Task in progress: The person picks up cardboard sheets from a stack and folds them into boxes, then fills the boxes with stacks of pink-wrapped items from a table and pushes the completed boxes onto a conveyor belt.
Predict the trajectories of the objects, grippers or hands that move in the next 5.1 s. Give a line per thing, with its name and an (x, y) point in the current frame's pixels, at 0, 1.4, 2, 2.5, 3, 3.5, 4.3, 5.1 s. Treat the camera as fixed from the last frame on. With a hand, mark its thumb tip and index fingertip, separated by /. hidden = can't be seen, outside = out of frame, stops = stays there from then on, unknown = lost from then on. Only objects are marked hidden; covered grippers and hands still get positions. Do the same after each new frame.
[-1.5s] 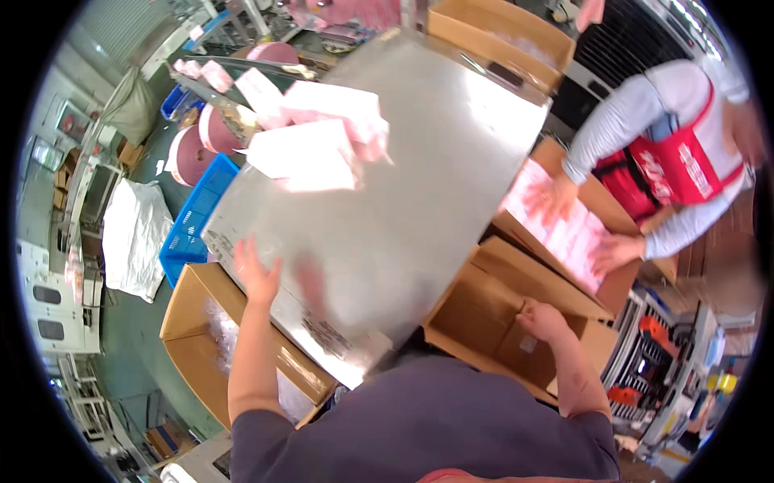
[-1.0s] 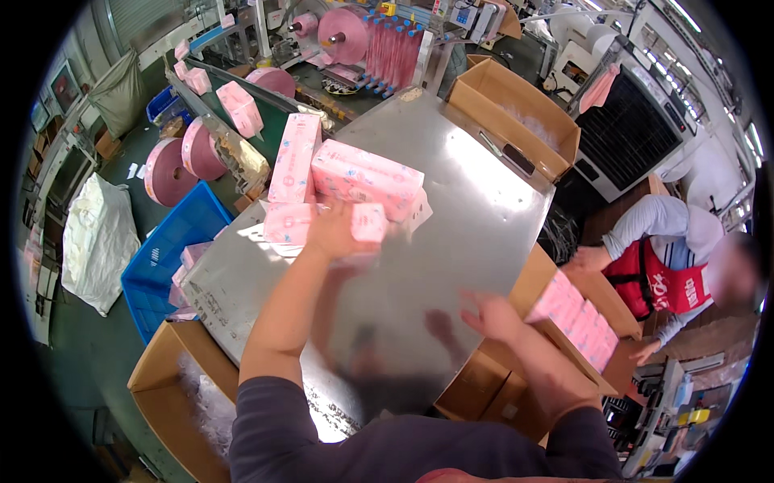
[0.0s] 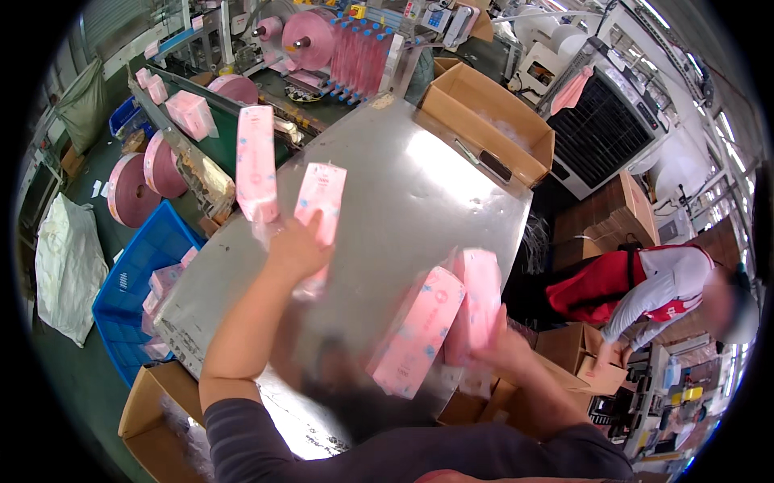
pink tissue pack: (418, 332) (449, 306) (443, 339) (621, 410) (537, 406) (511, 400) hidden hidden
pink tissue pack: (474, 304) (472, 308) (456, 333) (633, 419) (526, 412) (516, 403) hidden hidden
pink tissue pack: (317, 223) (405, 301) (392, 338) (588, 409) (521, 402) (494, 397) hidden hidden
pink tissue pack: (256, 163) (339, 317) (316, 351) (498, 405) (474, 394) (462, 388) hidden hidden
pink tissue pack: (190, 114) (360, 290) (330, 364) (599, 409) (529, 390) (487, 382) hidden hidden
pink tissue pack: (157, 88) (157, 88) (157, 88) (157, 88) (157, 88) (157, 88) (435, 314) (457, 268)
pink tissue pack: hidden (206, 131) (206, 131) (206, 131) (206, 131) (206, 131) (206, 131) (411, 285)
pink tissue pack: hidden hidden hidden hidden hidden (247, 145) (247, 145) (283, 197)
left hand: (322, 238)/(310, 198) (333, 349)/(319, 324) (284, 332)/(285, 323) (434, 351)/(429, 348) (443, 416)/(458, 386) (438, 432)/(450, 409) (452, 319)/(445, 290) (351, 211)/(333, 197)
right hand: (468, 349)/(503, 307) (469, 311)/(463, 299) (467, 308)/(443, 308) (596, 379)/(579, 381) (511, 412)/(516, 397) (483, 442)/(478, 422) (456, 355)/(470, 322) (425, 290)/(437, 258)

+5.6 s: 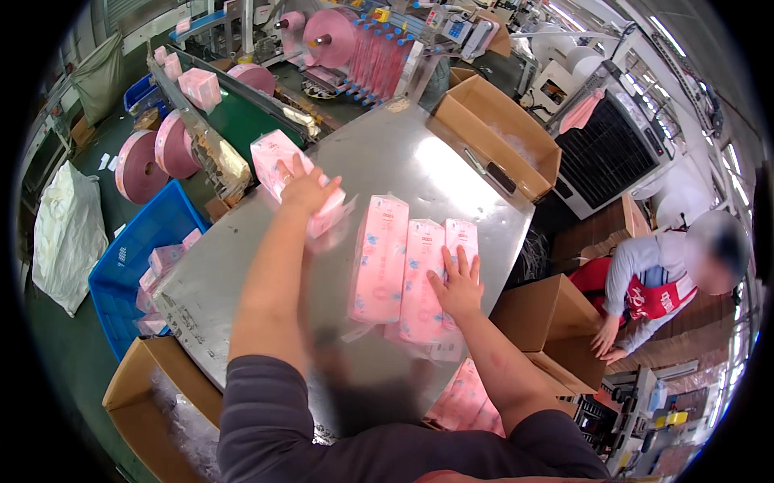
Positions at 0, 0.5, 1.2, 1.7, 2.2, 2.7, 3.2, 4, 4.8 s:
cardboard box: (508, 396) (508, 396) (508, 396) (508, 396) (508, 396) (508, 396) (508, 396) (560, 429) (572, 426)
pink tissue pack: (462, 272) (467, 299) (463, 332) (457, 346) (469, 359) (578, 450) (541, 436) (534, 433) hidden
pink tissue pack: (423, 280) (430, 328) (444, 378) (513, 354) (556, 378) (640, 428) (604, 427) (617, 429) (617, 429)
pink tissue pack: (380, 257) (389, 305) (381, 344) (384, 348) (420, 376) (573, 431) (569, 423) (613, 427) (613, 427)
pink tissue pack: (294, 181) (344, 300) (342, 345) (336, 344) (373, 373) (560, 425) (565, 418) (618, 424) (618, 424)
pink tissue pack: (200, 88) (200, 88) (286, 169) (284, 330) (284, 349) (472, 406) (485, 399) (473, 397) hidden
left hand: (342, 184)/(325, 174) (374, 343)/(363, 321) (370, 189)/(346, 170) (293, 363)/(291, 343) (298, 320)/(313, 315) (488, 369)/(486, 379) (481, 428)/(486, 393) (459, 393)/(439, 366) (481, 409)/(482, 371)
right hand: (429, 277)/(447, 251) (435, 318)/(449, 288) (430, 371)/(442, 335) (467, 340)/(461, 329) (493, 335)/(477, 327) (575, 407)/(562, 407) (537, 433)/(546, 425) (560, 440)/(571, 436) (560, 417)/(579, 407)

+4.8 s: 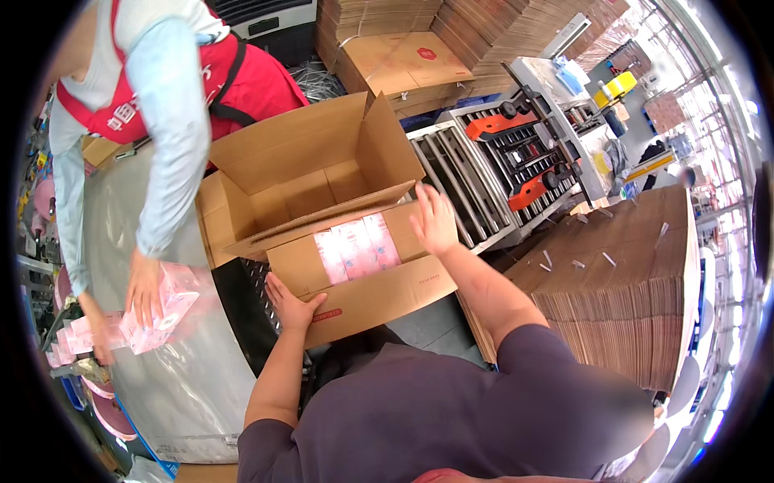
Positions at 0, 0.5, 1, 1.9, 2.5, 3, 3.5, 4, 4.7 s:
cardboard box: (357, 272) (377, 257) (482, 201) (556, 165) (556, 165) (556, 165) hidden hidden hidden
cardboard box: hidden hidden hidden hidden (696, 294) (663, 266) (357, 291) (347, 293) (377, 261)
left hand: (321, 296)/(270, 274) (297, 285)/(276, 274) (381, 270)/(359, 273) (419, 299)/(410, 292) (357, 300)/(349, 288) (360, 332)/(331, 288) (312, 389)/(293, 397) (358, 387)/(344, 386) (428, 370)/(417, 342)
right hand: (413, 219)/(421, 189) (411, 278)/(410, 252) (457, 222)/(451, 202) (515, 225)/(519, 217) (674, 319)/(685, 320) (646, 386)/(667, 396) (510, 250)/(528, 226) (465, 242)/(456, 219) (448, 277)/(425, 263)

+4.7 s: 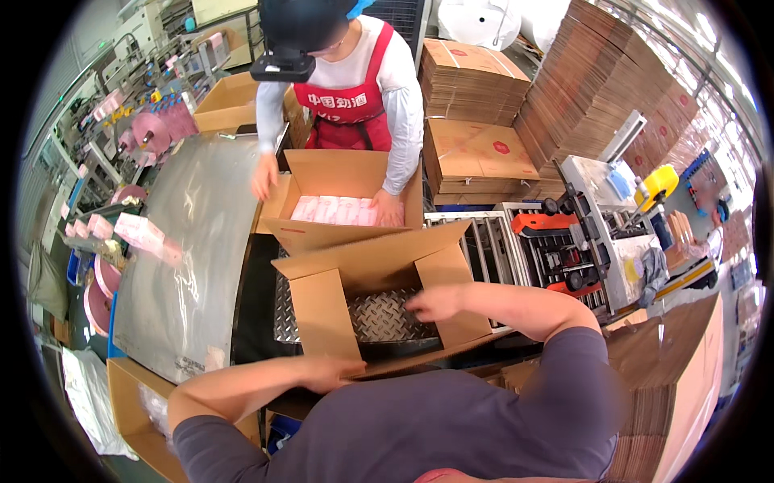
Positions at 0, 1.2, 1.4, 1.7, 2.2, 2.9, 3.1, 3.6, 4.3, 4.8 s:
cardboard box: (381, 302) (364, 281) (379, 295) (367, 289) (381, 300) (277, 306) (249, 309) (249, 309) (249, 309) (307, 297)
small clear plastic packet: hidden hidden hidden hidden hidden hidden hidden (187, 425) (159, 414) (322, 290)
left hand: (359, 384)/(366, 362) (284, 283)/(307, 296) (321, 299)/(311, 284) (316, 297)/(312, 287) (316, 313)/(326, 324) (244, 326)/(246, 321) (177, 376)/(177, 373) (207, 419)/(201, 412) (162, 413)/(159, 405) (304, 308)/(310, 305)
right hand: (417, 317)/(405, 301) (381, 326)/(373, 301) (310, 340)/(312, 334) (475, 297)/(494, 289) (493, 311)/(491, 316) (415, 310)/(427, 285) (432, 307)/(431, 282) (425, 305)/(425, 283) (419, 310)/(416, 299) (414, 320)/(417, 318)

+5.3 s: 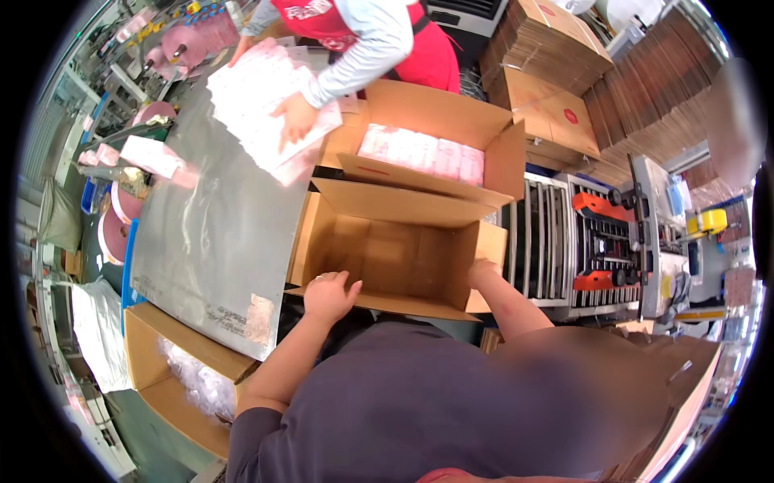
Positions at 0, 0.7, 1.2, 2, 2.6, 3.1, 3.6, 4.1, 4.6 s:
cardboard box: (397, 254) (344, 225) stops
pink tissue pack: (151, 155) (151, 155) (167, 159) (221, 157) (221, 155) (234, 170) (235, 168) (236, 168) (249, 173)
pink tissue pack: (108, 155) (108, 155) (108, 155) (157, 174) (160, 176) (175, 185) (176, 184) (179, 183) (198, 187)
pink tissue pack: hidden (81, 160) (81, 160) (81, 160) (153, 158) (200, 204) (221, 212) stops
pink tissue pack: hidden hidden (58, 166) (58, 166) (58, 166) (58, 166) (125, 152) (178, 215) (196, 227)
pink tissue pack: hidden hidden hidden hidden (67, 159) (67, 159) (67, 159) (67, 159) (115, 150)
left hand: (357, 285)/(345, 277) (223, 203)/(213, 189) (219, 152)/(211, 144) (252, 202)/(244, 174) (193, 150)/(187, 149) (241, 241)/(231, 216) (187, 121)/(172, 117) (213, 262)/(207, 246) (170, 135)/(157, 132)
right hand: (467, 276)/(473, 270) (137, 282)/(80, 336) (229, 158)/(242, 143) (255, 186)/(255, 152) (242, 194)/(242, 169) (253, 216)/(253, 185) stops

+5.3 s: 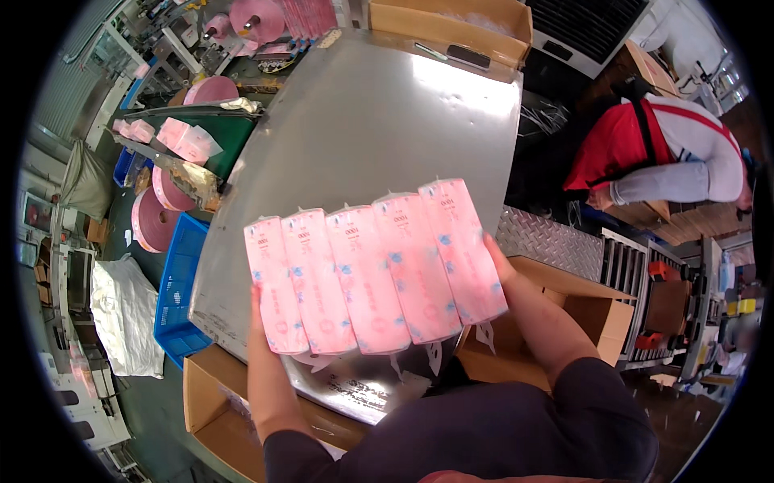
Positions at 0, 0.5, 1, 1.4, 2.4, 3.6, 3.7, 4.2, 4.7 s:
pink tissue pack: (462, 250) (599, 282) (595, 336) (571, 330) hidden hidden hidden hidden hidden
pink tissue pack: (416, 267) (539, 300) (569, 328) (547, 327) hidden hidden hidden hidden hidden
pink tissue pack: (366, 279) (454, 308) (540, 321) (519, 323) hidden hidden hidden hidden hidden
pink tissue pack: (318, 281) (384, 302) (521, 316) (499, 317) hidden hidden hidden hidden hidden
pink tissue pack: (276, 285) (375, 324) (558, 323) (511, 313) hidden hidden hidden hidden hidden
pink tissue pack: (187, 140) (187, 140) (187, 140) (187, 140) (309, 188) (437, 188) (438, 190) (452, 223) (466, 254)
pink tissue pack: (140, 130) (140, 130) (140, 130) (140, 130) (140, 130) (269, 230) (269, 229) (314, 297) (368, 365)
pink tissue pack: hidden hidden hidden hidden (170, 149) (333, 192) (351, 211) (364, 219) (382, 279)
pink tissue pack: hidden hidden hidden hidden (160, 151) (160, 151) (160, 151) (254, 192) (305, 327)
left hand: (267, 281)/(269, 269) (313, 291)/(321, 275) (495, 303)/(492, 286) (473, 345)/(494, 313) (362, 202)/(337, 184) (380, 220)/(367, 193) (398, 236)/(384, 201) (318, 190)/(304, 186) (389, 338)/(359, 297)
right hand: (478, 235)/(462, 223) (625, 254)/(587, 253) (598, 316)/(591, 316) (553, 355)/(549, 326) (483, 304)/(477, 286) (418, 223)/(415, 187) (419, 222)/(416, 187) unknown

